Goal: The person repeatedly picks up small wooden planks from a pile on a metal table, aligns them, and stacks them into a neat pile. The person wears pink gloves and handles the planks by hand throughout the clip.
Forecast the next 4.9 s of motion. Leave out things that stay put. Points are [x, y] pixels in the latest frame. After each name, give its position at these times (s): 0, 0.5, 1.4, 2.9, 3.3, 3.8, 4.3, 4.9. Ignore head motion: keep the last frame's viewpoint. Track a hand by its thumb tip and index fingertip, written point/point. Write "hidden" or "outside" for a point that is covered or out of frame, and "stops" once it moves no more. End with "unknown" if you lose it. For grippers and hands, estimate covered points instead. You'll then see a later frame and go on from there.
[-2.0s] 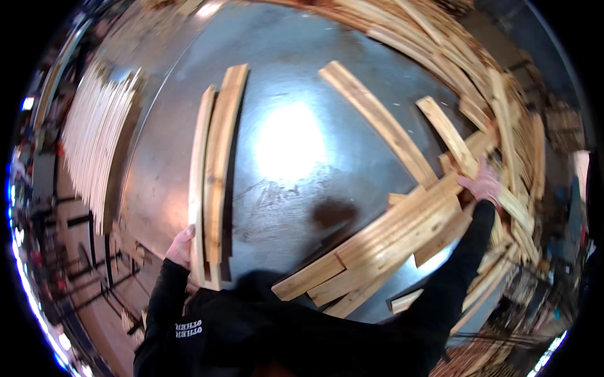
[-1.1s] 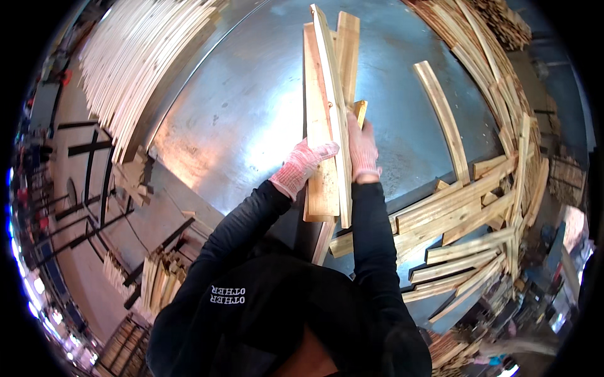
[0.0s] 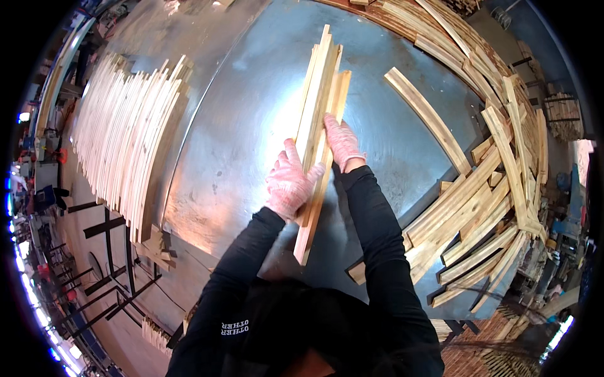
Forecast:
bundle of wooden planks: [316, 137] [309, 129] [278, 166] [128, 124] [136, 131] [128, 150] stops
pair of wooden planks: [327, 165] [325, 146] [357, 150] hidden hidden hidden hidden hidden
wooden plank: [431, 118] [431, 118] [431, 118] [431, 118] [420, 116] [459, 105] [382, 180] hidden
bundle of wooden planks: hidden hidden hidden [377, 133] [414, 99] [416, 85] [344, 172] [343, 183]
left hand: [319, 166]/[284, 140] [302, 165]/[267, 139] [271, 212]/[264, 202] [129, 174]/[117, 176] [128, 181]/[114, 174] [234, 145]/[220, 114] [335, 214]/[329, 208] [340, 208]/[341, 204]
right hand: [324, 118]/[328, 126] [315, 94]/[327, 102] [266, 176]/[282, 153] [371, 141]/[385, 121] [421, 129]/[434, 104] [426, 138]/[431, 73] [374, 165]/[380, 166] [396, 207]/[413, 197]

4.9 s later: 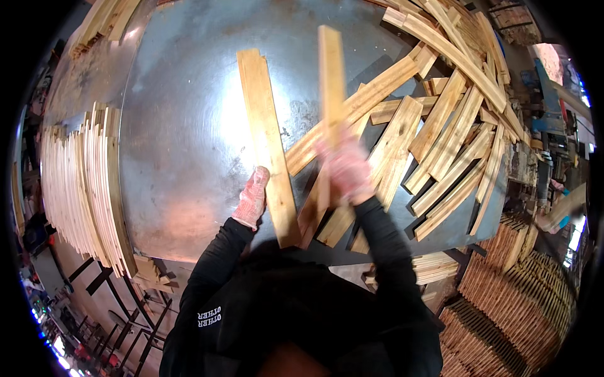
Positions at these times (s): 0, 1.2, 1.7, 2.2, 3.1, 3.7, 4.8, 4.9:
bundle of wooden planks: [267, 146] [234, 159] [229, 169] [203, 157] [142, 183] stops
left hand: [267, 172]/[272, 167] [230, 207]/[212, 187] [216, 209]/[220, 187] [177, 194]/[187, 190] [104, 225]/[95, 221] [97, 220]/[92, 210] [90, 210]/[89, 198] [88, 211]/[90, 201]
right hand: [316, 149]/[337, 132] [245, 130]/[254, 103] [284, 124]/[296, 110] [199, 171]/[205, 152] [123, 160]/[110, 116] [97, 172]/[77, 165] [83, 191]/[95, 181] [85, 190]/[94, 184]

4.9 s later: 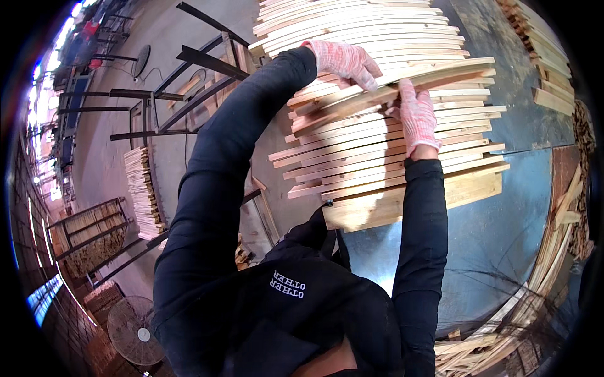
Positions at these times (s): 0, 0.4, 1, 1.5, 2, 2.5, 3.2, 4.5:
bundle of wooden planks: [387, 91] [391, 106] [403, 111] [409, 106] [401, 84] [389, 92] [419, 128] [420, 128]
bundle of wooden planks: [411, 184] [411, 184] [411, 184] [411, 184] [411, 184] [412, 191] [431, 169] hidden
left hand: [376, 90]/[377, 77] [359, 64]/[363, 59] [378, 70]/[396, 83] [397, 111]/[391, 97] [380, 107]/[377, 70] [371, 112]/[371, 77] [380, 142]/[391, 110] [418, 321]/[417, 313]
right hand: [404, 81]/[405, 91] [408, 102]/[408, 108] [416, 108]/[413, 112] [419, 97]/[416, 102] [419, 193]/[443, 207] [419, 190]/[435, 193] [414, 168]/[416, 169] [471, 342]/[471, 352]

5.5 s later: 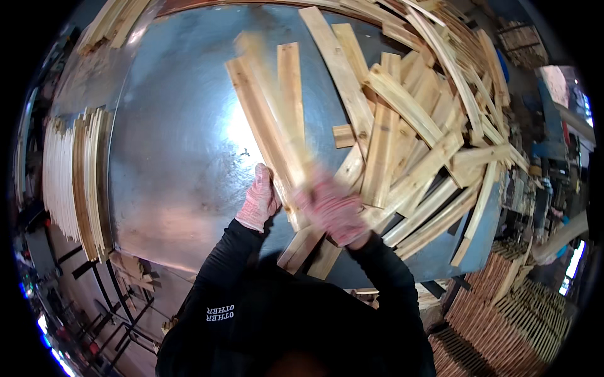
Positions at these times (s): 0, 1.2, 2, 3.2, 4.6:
bundle of wooden planks: [267, 141] [241, 181] [217, 179] [214, 170] [103, 184]
knotty wooden plank: [291, 99] [291, 99] [271, 156] [241, 163] hidden
left hand: [275, 170]/[282, 166] [256, 195]/[253, 189] [228, 201]/[229, 195] [233, 212]/[192, 192] [125, 225]/[107, 210]
right hand: [314, 187]/[326, 165] [356, 144]/[368, 148] [259, 192]/[285, 161] [252, 236]/[255, 221] [130, 201]/[141, 180]

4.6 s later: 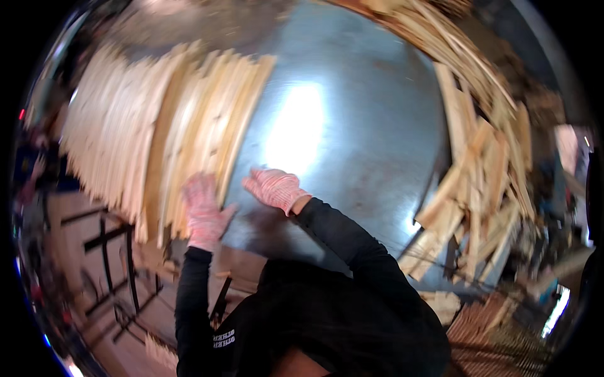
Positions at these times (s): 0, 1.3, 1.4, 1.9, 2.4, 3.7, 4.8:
bundle of wooden planks: [162, 141] [162, 141] [162, 141] [174, 115] [162, 142] stops
wooden plank: hidden [265, 131] [274, 135] [392, 132] [486, 142] [470, 111] [455, 135]
bundle of wooden planks: hidden hidden hidden hidden [454, 186] [386, 153] [378, 177]
left hand: [229, 203]/[211, 176] [268, 243]/[228, 217] [272, 236]/[238, 206] [169, 164]/[154, 151] [202, 155]/[186, 136] [388, 198]/[374, 176] [382, 207]/[361, 184]
right hand: [250, 177]/[264, 156] [247, 164]/[235, 162] [248, 185]/[241, 172] [308, 142]/[315, 121] [439, 190]/[462, 187] [468, 104]/[479, 121] [443, 175]/[451, 154]

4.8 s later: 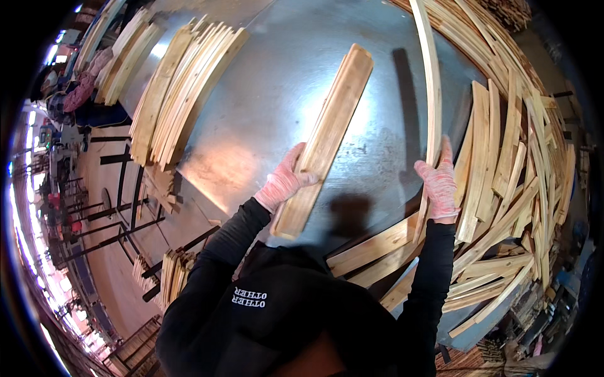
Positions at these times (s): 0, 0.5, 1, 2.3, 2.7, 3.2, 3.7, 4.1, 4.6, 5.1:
bundle of wooden planks: [159, 94] [159, 94] [164, 80] [167, 80] [179, 76] hidden hidden hidden hidden hidden
wooden plank: [431, 104] [294, 128] [214, 96] [207, 97] [191, 89] hidden hidden hidden hidden hidden
bundle of wooden planks: [324, 141] [288, 127] [216, 105] [192, 94] [183, 87] [165, 72] stops
row of aligned planks: [181, 92] [181, 92] [181, 92] [198, 94] [174, 85] [155, 72] [150, 71] stops
wooden plank: hidden hidden hidden [373, 69] [373, 69] [373, 69] [477, 121] [438, 135] [367, 124] [348, 143]
wooden plank: hidden hidden hidden hidden hidden hidden hidden [479, 157] [436, 135] [360, 150]
left hand: [316, 174]/[307, 147] [263, 145]/[265, 145] [160, 112]/[139, 103] [161, 122]/[150, 104] [164, 130]/[150, 109] [152, 109]/[135, 96] [314, 153]/[311, 109] [361, 166]/[367, 169] [303, 163]/[332, 177] [320, 198]/[325, 194]
right hand: [420, 162]/[438, 138] [286, 144]/[296, 129] [221, 119]/[236, 107] [211, 103]/[247, 86] [193, 99]/[223, 80] [341, 113]/[351, 96] [417, 112]/[416, 114] [460, 188]/[497, 185] [428, 192]/[439, 189] [357, 182]/[383, 174]

